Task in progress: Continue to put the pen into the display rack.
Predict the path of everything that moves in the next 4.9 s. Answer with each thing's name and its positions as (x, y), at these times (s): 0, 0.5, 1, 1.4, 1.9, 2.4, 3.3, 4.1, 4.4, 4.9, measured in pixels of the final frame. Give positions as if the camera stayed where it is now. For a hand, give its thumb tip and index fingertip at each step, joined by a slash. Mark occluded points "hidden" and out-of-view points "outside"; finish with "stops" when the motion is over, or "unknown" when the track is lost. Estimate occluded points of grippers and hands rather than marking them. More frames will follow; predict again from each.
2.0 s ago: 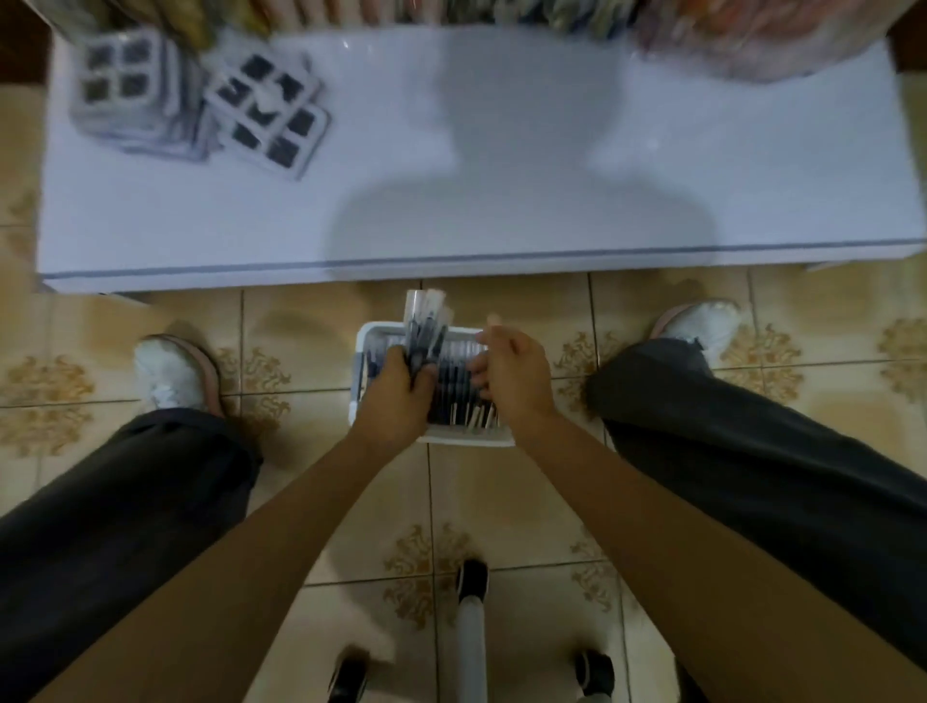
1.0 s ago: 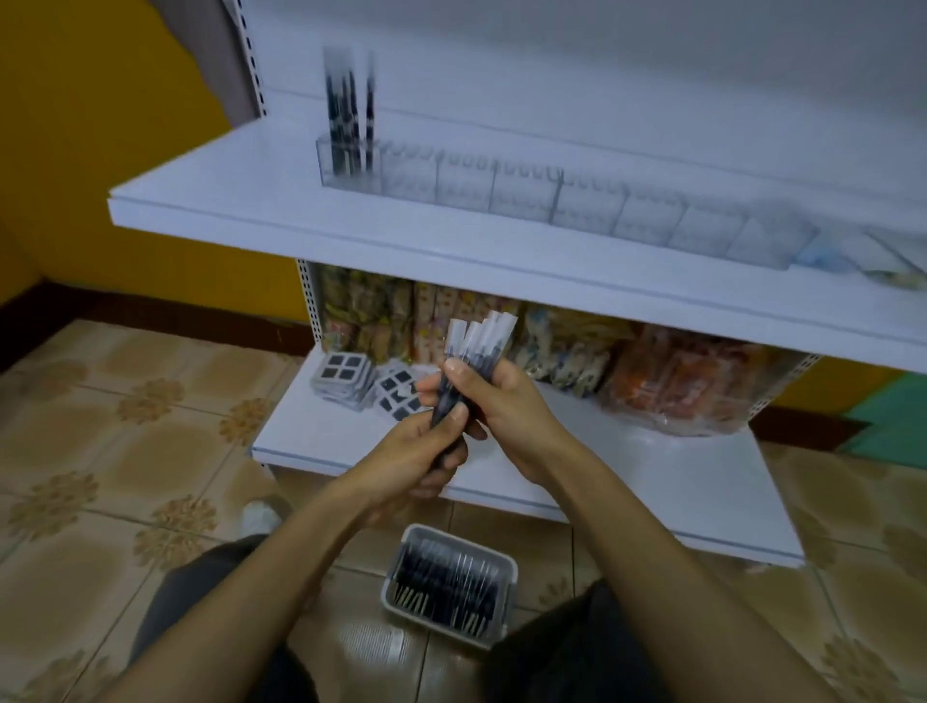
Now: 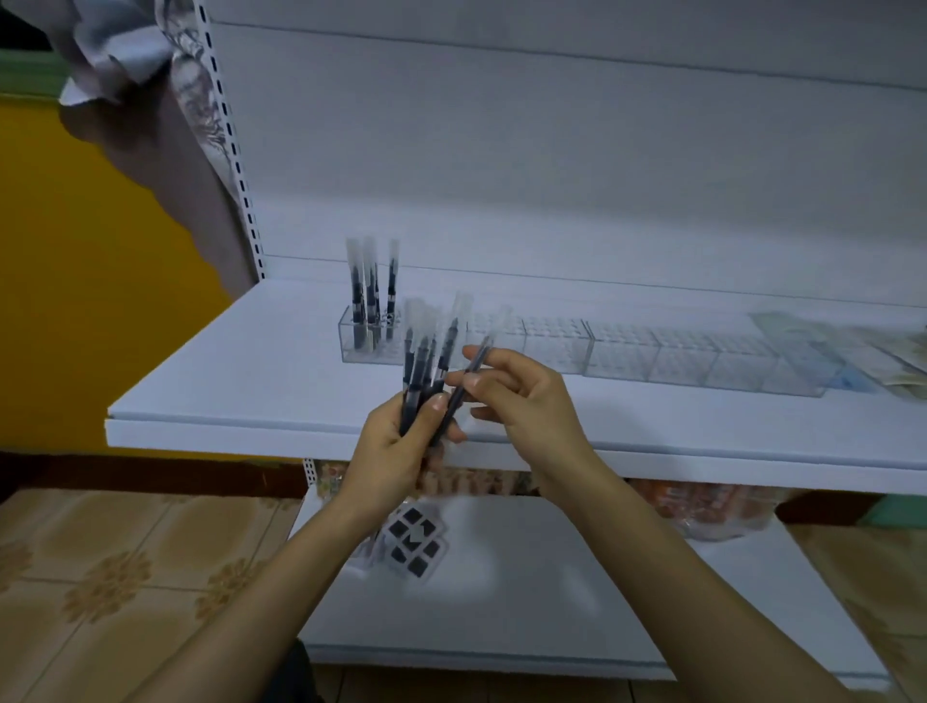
bunch of black pens: (422, 374) (299, 300) (322, 311) (317, 310) (337, 316) (339, 317) (294, 311) (334, 316) stops
black pen with clear cap: (471, 373) (426, 272) (393, 285) (391, 289) (396, 291) (405, 292) hidden hidden hidden hidden
black pen with clear cap: hidden hidden hidden hidden hidden hidden (377, 282) (397, 286) (399, 294) (399, 294)
left hand: (440, 394)/(461, 401) (312, 316)/(337, 328) (328, 329)/(339, 345) (326, 332)/(332, 342) (338, 334)/(339, 356) (340, 336)/(349, 346) (312, 323)/(340, 341) (340, 329)/(346, 351) (338, 331)/(350, 341) (335, 327)/(349, 332)
right hand: (464, 373)/(461, 353) (422, 274)/(432, 268) (395, 281)/(403, 276) (388, 292)/(400, 285) (392, 298)/(402, 293) (402, 303)/(410, 298) (380, 272)/(373, 282) (392, 285)/(406, 283) (392, 301)/(406, 302) (391, 304)/(405, 303)

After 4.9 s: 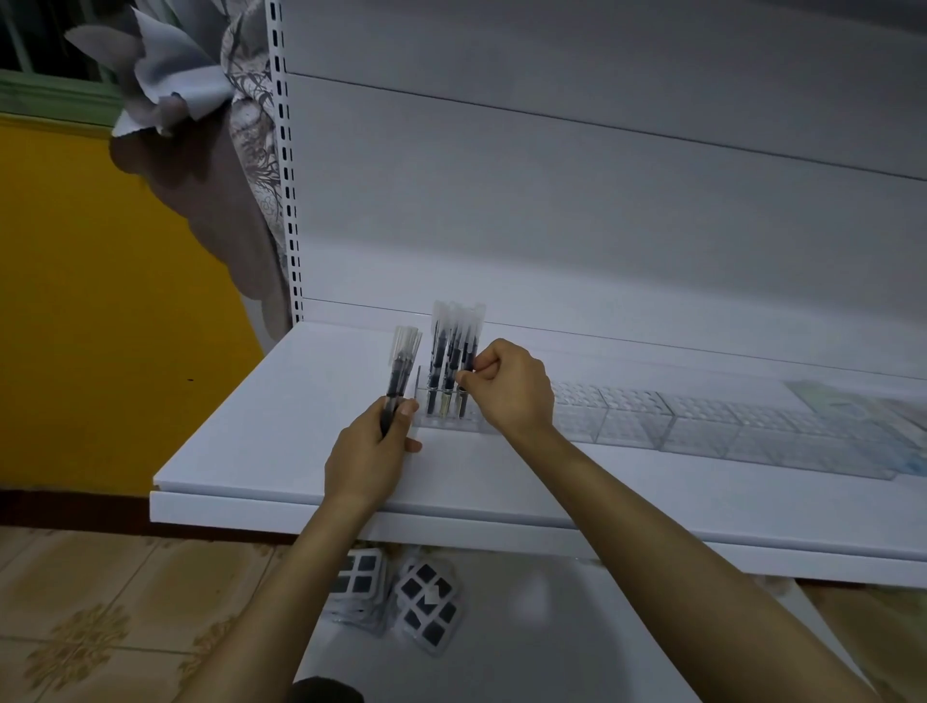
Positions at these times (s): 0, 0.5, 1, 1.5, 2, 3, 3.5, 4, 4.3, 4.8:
bunch of black pens: (397, 383) (401, 384) (384, 383) (380, 377) (381, 378) (392, 366) (393, 366) (398, 372) (447, 392) (463, 385)
black pen with clear cap: hidden hidden (416, 382) (499, 333) (508, 342) (479, 357) (483, 356) (483, 359) hidden hidden
left hand: (406, 396)/(413, 398) (406, 401)/(412, 411) (394, 391)/(411, 436) (392, 391)/(409, 419) (393, 390)/(416, 409) (421, 378)/(428, 400) (419, 378)/(423, 400) (415, 384)/(424, 391) (459, 404)/(471, 429) (456, 404)/(464, 426)
right hand: (459, 370)/(476, 371) (463, 369)/(482, 357) (415, 385)/(413, 391) (500, 316)/(492, 318) (508, 336)/(513, 335) (481, 353)/(479, 343) (478, 361)/(487, 362) (500, 356)/(518, 332) (454, 379)/(444, 389) (487, 392)/(480, 385)

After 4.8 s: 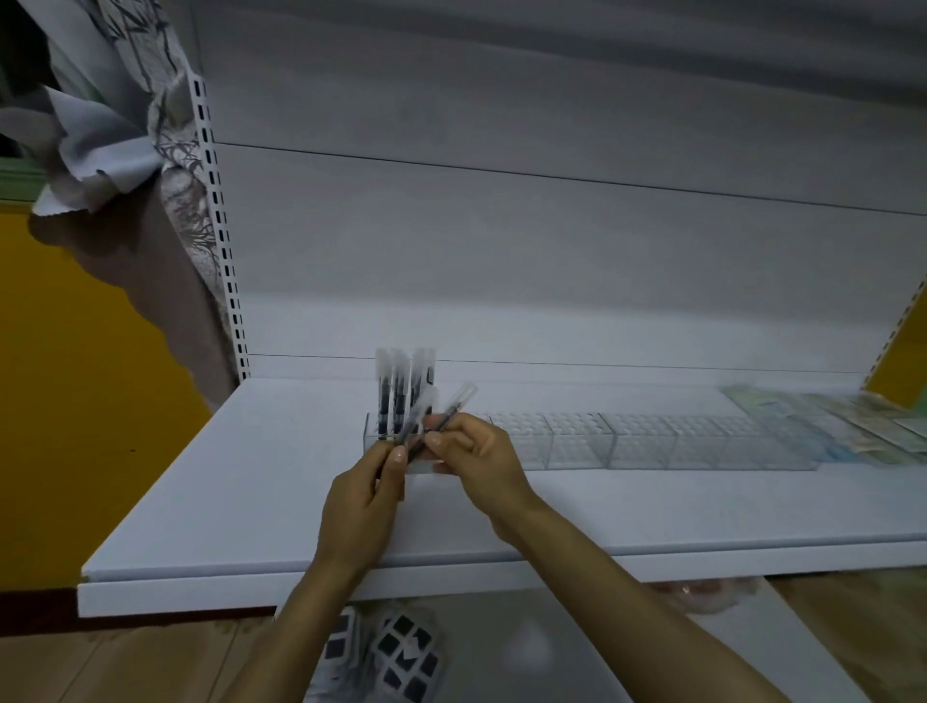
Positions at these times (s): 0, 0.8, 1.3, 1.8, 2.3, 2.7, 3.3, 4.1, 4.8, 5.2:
bunch of black pens: (406, 431) (344, 417) (348, 419) (349, 420) (346, 424) hidden hidden hidden hidden hidden
black pen with clear cap: (440, 422) (433, 392) (428, 399) (428, 402) (427, 406) hidden hidden hidden hidden hidden
black pen with clear cap: hidden hidden hidden hidden hidden (392, 426) (484, 385) (444, 396) (429, 409) (424, 416)
left hand: (399, 450)/(411, 470) (351, 434)/(365, 428) (352, 436)/(367, 437) (352, 436)/(369, 437) (352, 437)/(368, 441) (395, 447)/(415, 454) (394, 452)/(367, 426) (395, 454)/(377, 427) (396, 455)/(376, 429) (412, 500)/(388, 444)
right hand: (431, 434)/(423, 428) (423, 395)/(441, 398) (418, 412)/(439, 411) (432, 410)/(431, 403) (439, 408)/(450, 401) (398, 443)/(391, 436) (495, 378)/(487, 380) (454, 386)/(452, 394) (437, 404)/(440, 412) (475, 457)/(486, 442)

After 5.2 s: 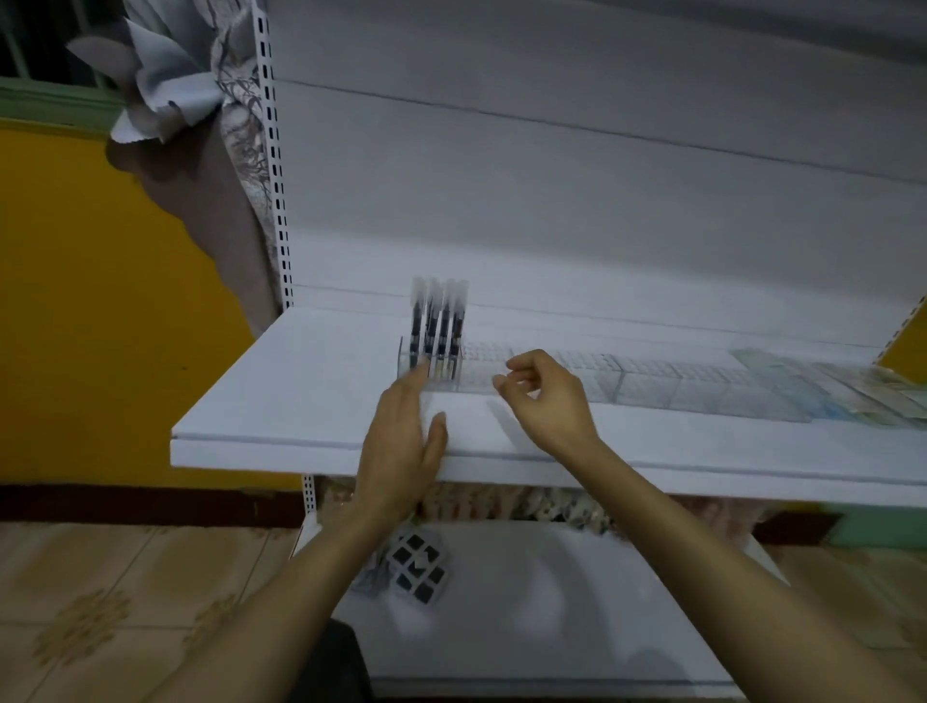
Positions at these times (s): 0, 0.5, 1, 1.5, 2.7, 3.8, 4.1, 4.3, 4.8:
bunch of black pens: hidden hidden hidden hidden outside outside (592, 702) (601, 665) (589, 591)
left hand: (440, 406)/(422, 359) (521, 681)/(512, 609) outside outside outside outside outside (626, 689)/outside (625, 619)/(621, 628)
right hand: (496, 375)/(506, 366) (580, 694)/(586, 641) outside outside outside (584, 657)/(567, 647) (564, 630)/(549, 614) (578, 594)/(574, 601) (622, 588)/(597, 566)

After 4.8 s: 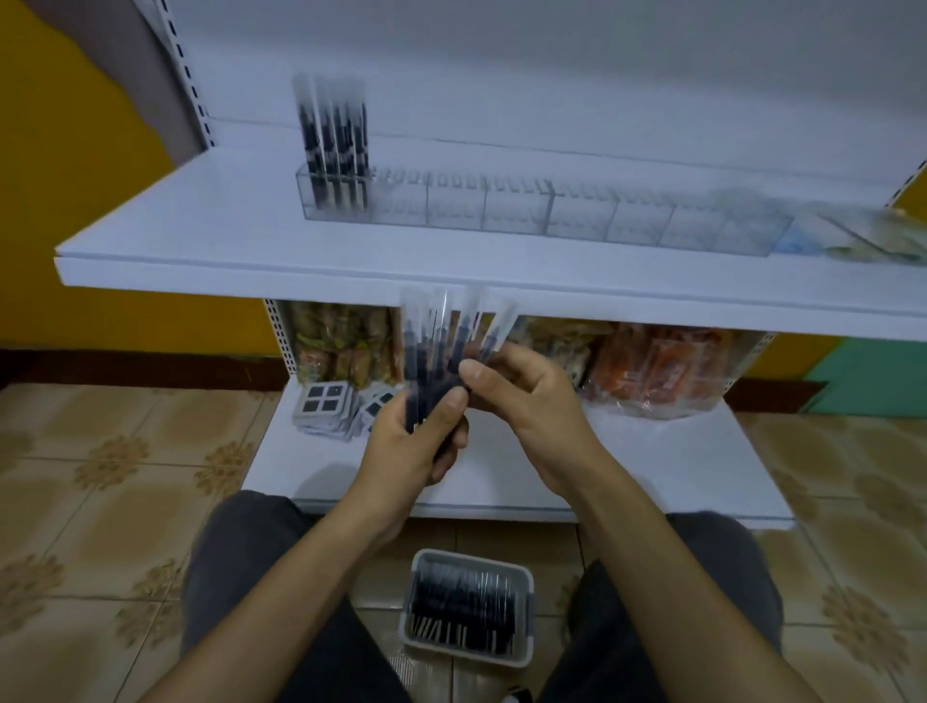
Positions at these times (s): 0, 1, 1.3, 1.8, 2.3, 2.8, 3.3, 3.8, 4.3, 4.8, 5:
bunch of black pens: (435, 370) (332, 148) (323, 151) (326, 151) (322, 145) (334, 155) (341, 160) (339, 157) (340, 160) (343, 157) (335, 146)
black pen with clear cap: (482, 352) (390, 76) (374, 100) (369, 121) (359, 107) (359, 107) (359, 107) (359, 107) (359, 107) (359, 107) hidden
black pen with clear cap: hidden hidden hidden hidden hidden (375, 125) (431, 102) (417, 102) (387, 137) stops
left hand: (459, 389)/(469, 404) (344, 162)/(368, 170) (331, 161)/(357, 184) (334, 162)/(357, 181) (337, 160)/(360, 173) (350, 162)/(375, 191) (348, 170)/(372, 191) (348, 170)/(371, 188) (350, 170)/(372, 188) (352, 171)/(375, 190) (335, 145)/(376, 186)
right hand: (466, 365)/(453, 352) (398, 87)/(397, 88) (378, 119)/(375, 114) (366, 148)/(381, 145) (385, 94)/(400, 67) (374, 146)/(366, 152) (432, 106)/(437, 101) (419, 119)/(420, 107) (387, 153)/(388, 153) (396, 149)/(405, 123) (412, 98)/(409, 80)

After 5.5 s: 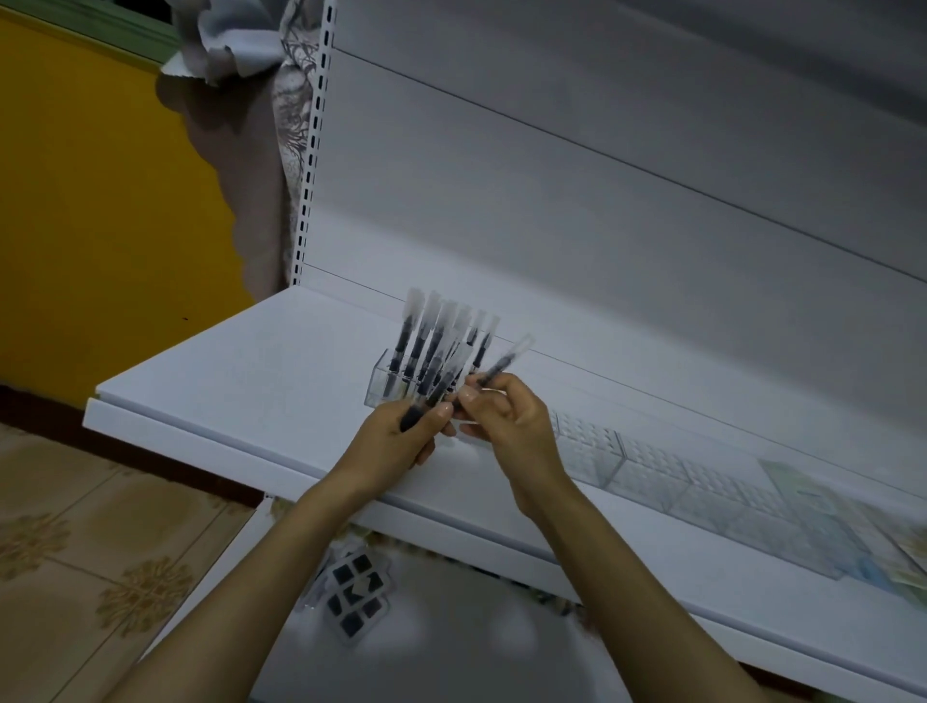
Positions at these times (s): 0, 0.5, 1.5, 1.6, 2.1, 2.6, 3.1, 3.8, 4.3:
bunch of black pens: (437, 387) (440, 384) (440, 376) (440, 375) (436, 373) (460, 383) (432, 397) (430, 395) (438, 379)
black pen with clear cap: (485, 377) (524, 385) (478, 354) (478, 354) (471, 365) hidden hidden hidden hidden
black pen with clear cap: hidden hidden hidden hidden hidden hidden (454, 391) (492, 350) (479, 365)
left hand: (448, 400)/(450, 433) (438, 389)/(446, 420) (427, 385)/(447, 417) (427, 386)/(448, 417) (423, 384)/(445, 416) (456, 407)/(471, 397) (437, 429)/(419, 423) (421, 402)/(434, 398) (416, 399)/(424, 402)
right hand: (468, 389)/(465, 388) (517, 381)/(529, 374) (471, 351)/(478, 353) (470, 355)/(478, 356) (466, 362)/(483, 373) (470, 375)/(462, 379) (439, 403)/(440, 374) (497, 349)/(504, 334) (479, 370)/(483, 368)

